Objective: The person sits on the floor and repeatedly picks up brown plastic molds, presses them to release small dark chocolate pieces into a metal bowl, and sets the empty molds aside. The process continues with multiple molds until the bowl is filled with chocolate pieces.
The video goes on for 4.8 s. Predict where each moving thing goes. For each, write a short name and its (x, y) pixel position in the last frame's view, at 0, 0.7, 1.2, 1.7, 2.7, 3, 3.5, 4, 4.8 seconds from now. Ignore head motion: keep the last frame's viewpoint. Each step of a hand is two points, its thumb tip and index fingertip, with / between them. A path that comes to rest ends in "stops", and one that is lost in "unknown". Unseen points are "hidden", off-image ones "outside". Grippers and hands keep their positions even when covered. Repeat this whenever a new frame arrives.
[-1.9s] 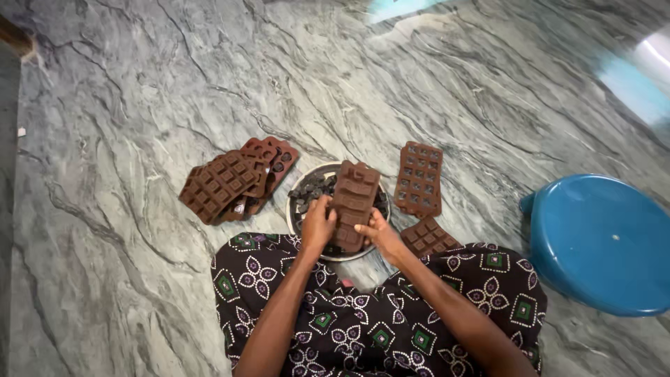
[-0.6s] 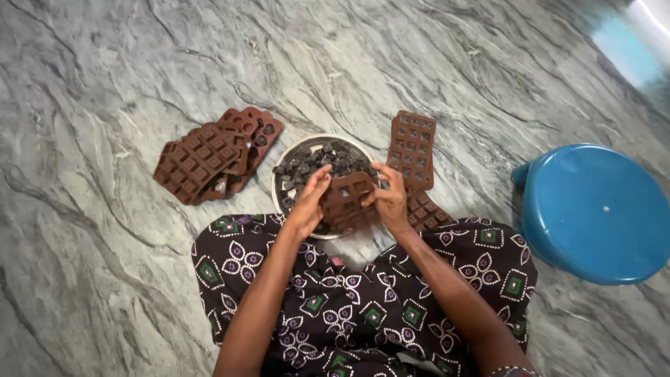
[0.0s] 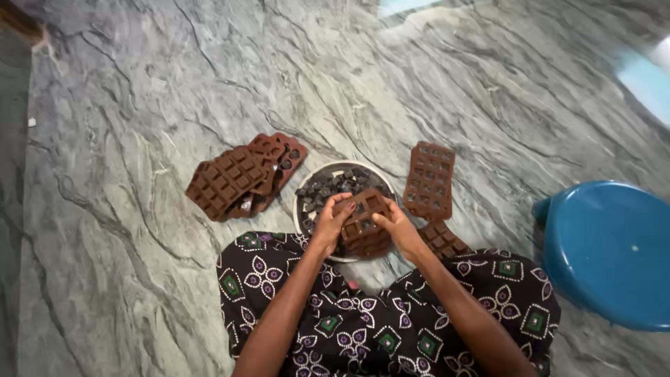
brown square-cavity chocolate mold: (364, 220) (369, 240) (372, 229) (369, 251) (384, 221) (376, 217) (399, 195) (398, 221) (217, 190)
left hand: (352, 204)/(349, 195) (377, 226)/(369, 204) (368, 220)/(364, 199) (373, 218)/(370, 204) (386, 226)/(378, 207) (371, 221)/(369, 206) (344, 202)/(337, 189) (397, 245)/(385, 204) (208, 196)/(194, 190)
right hand: (377, 213)/(377, 195) (377, 218)/(374, 202) (376, 213)/(371, 204) (378, 214)/(375, 205) (401, 205)/(388, 205) (394, 204)/(385, 201) (431, 185)/(425, 176) (427, 190)/(416, 182) (397, 223)/(392, 216)

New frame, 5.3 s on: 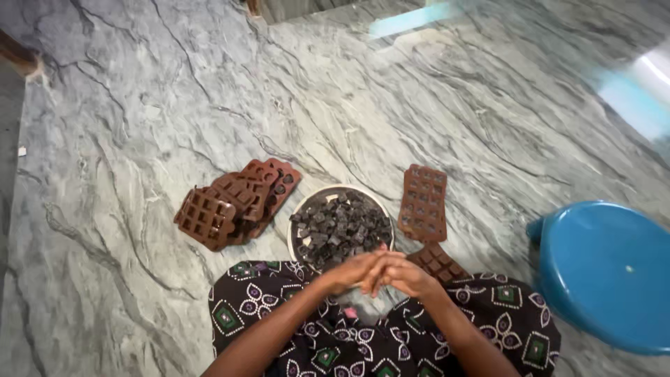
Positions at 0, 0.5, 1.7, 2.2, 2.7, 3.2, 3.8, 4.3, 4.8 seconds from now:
left hand: (380, 248)/(396, 257) (374, 253)/(388, 262) (379, 282)/(377, 280) (361, 267)/(368, 244) (335, 222)/(324, 205) (333, 228)/(304, 209) (361, 249)/(354, 219) (383, 277)/(391, 251) (384, 255)/(383, 246)
right hand: (390, 270)/(374, 274) (391, 263)/(369, 260) (404, 224)/(388, 226) (394, 239)/(394, 230) (383, 250)/(378, 224) (382, 242)/(384, 222) (400, 237)/(398, 216) (409, 228)/(408, 213) (443, 195)/(439, 191)

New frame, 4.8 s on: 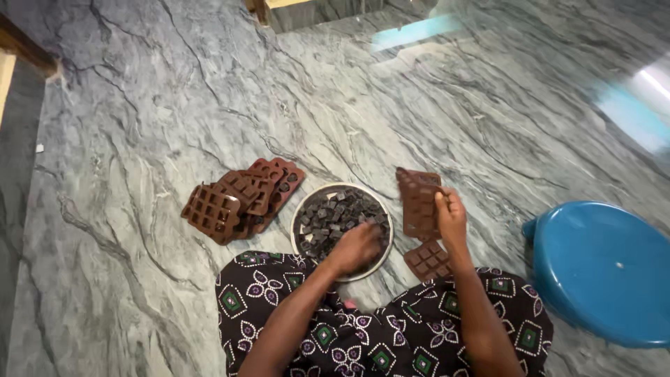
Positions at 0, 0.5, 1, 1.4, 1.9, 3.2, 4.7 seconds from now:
brown square-cavity chocolate mold: (421, 203) (371, 246) (358, 245) (359, 250) (364, 251) (349, 244) (353, 254)
left hand: (381, 252)/(380, 244) (359, 232)/(355, 217) (343, 227)/(347, 227) (348, 239)/(356, 231) (351, 246)/(360, 245) (342, 227)/(330, 210) (348, 236)/(354, 231)
right hand: (438, 194)/(434, 190) (398, 216)/(387, 217) (378, 240)/(377, 227) (379, 237)/(377, 227) (380, 230)/(380, 221) (364, 241)/(365, 231) (356, 251)/(362, 238)

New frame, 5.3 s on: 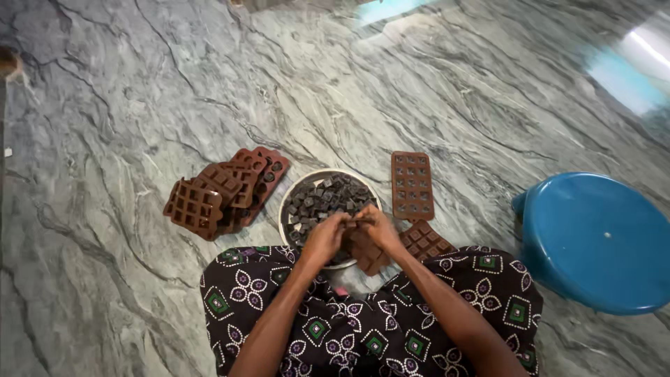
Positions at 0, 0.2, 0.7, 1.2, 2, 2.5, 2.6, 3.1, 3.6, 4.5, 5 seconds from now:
brown square-cavity chocolate mold: (361, 244) (359, 248) (353, 249) (350, 245) (347, 232) (346, 233) (346, 233) (360, 232) (344, 215) (349, 226) (354, 225)
left hand: (343, 228)/(348, 217) (330, 219)/(339, 214) (330, 221)/(321, 206) (328, 209)/(329, 203) (327, 208)/(322, 201) (323, 207)/(323, 193) (325, 204)/(323, 190) (337, 218)/(334, 205) (320, 206)/(319, 195) (325, 207)/(327, 197) (341, 215)/(336, 200)
right hand: (360, 224)/(359, 216) (355, 228)/(352, 211) (353, 230)/(347, 222) (343, 234)/(341, 221) (356, 212)/(348, 203) (343, 237)/(346, 215) (343, 235)/(348, 212) (365, 208)/(358, 200) (351, 230)/(354, 203) (353, 222)/(353, 205) (357, 215)/(355, 208)

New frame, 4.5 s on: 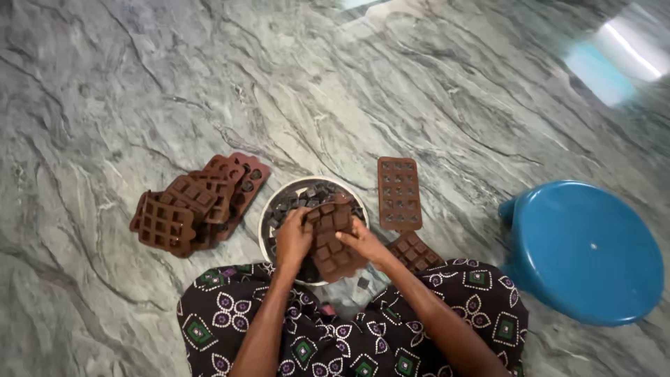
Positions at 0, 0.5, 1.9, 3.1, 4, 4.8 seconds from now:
brown square-cavity chocolate mold: (334, 239) (340, 238) (340, 235) (334, 218) stops
left hand: (309, 221)/(310, 209) (326, 229)/(320, 212) (327, 229)/(323, 219) (319, 236)/(318, 223) (320, 244)/(316, 226) (306, 239)/(310, 221)

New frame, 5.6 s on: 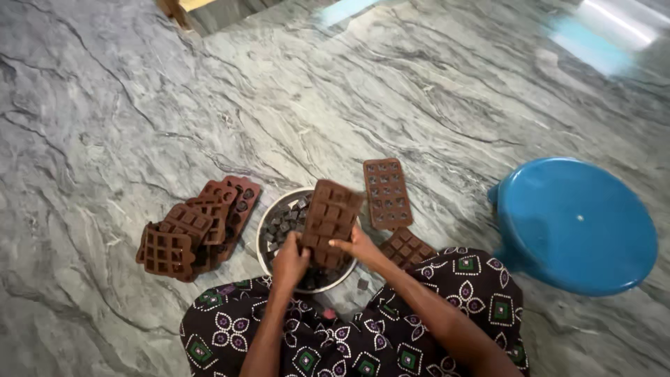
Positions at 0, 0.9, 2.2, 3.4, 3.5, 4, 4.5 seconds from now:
brown square-cavity chocolate mold: (330, 222) (334, 229) (336, 223) (295, 244) stops
left hand: (308, 250)/(301, 238) (326, 245)/(318, 238) (311, 238)/(307, 226) (250, 232)/(289, 210) (249, 229)/(287, 208) (255, 226)/(294, 203) (255, 226)/(291, 200)
right hand: (332, 244)/(336, 224) (337, 245)/(336, 229) (366, 208)/(359, 203) (332, 267)/(328, 255) (340, 258)/(345, 237) (315, 276)/(308, 249) (319, 272)/(316, 246)

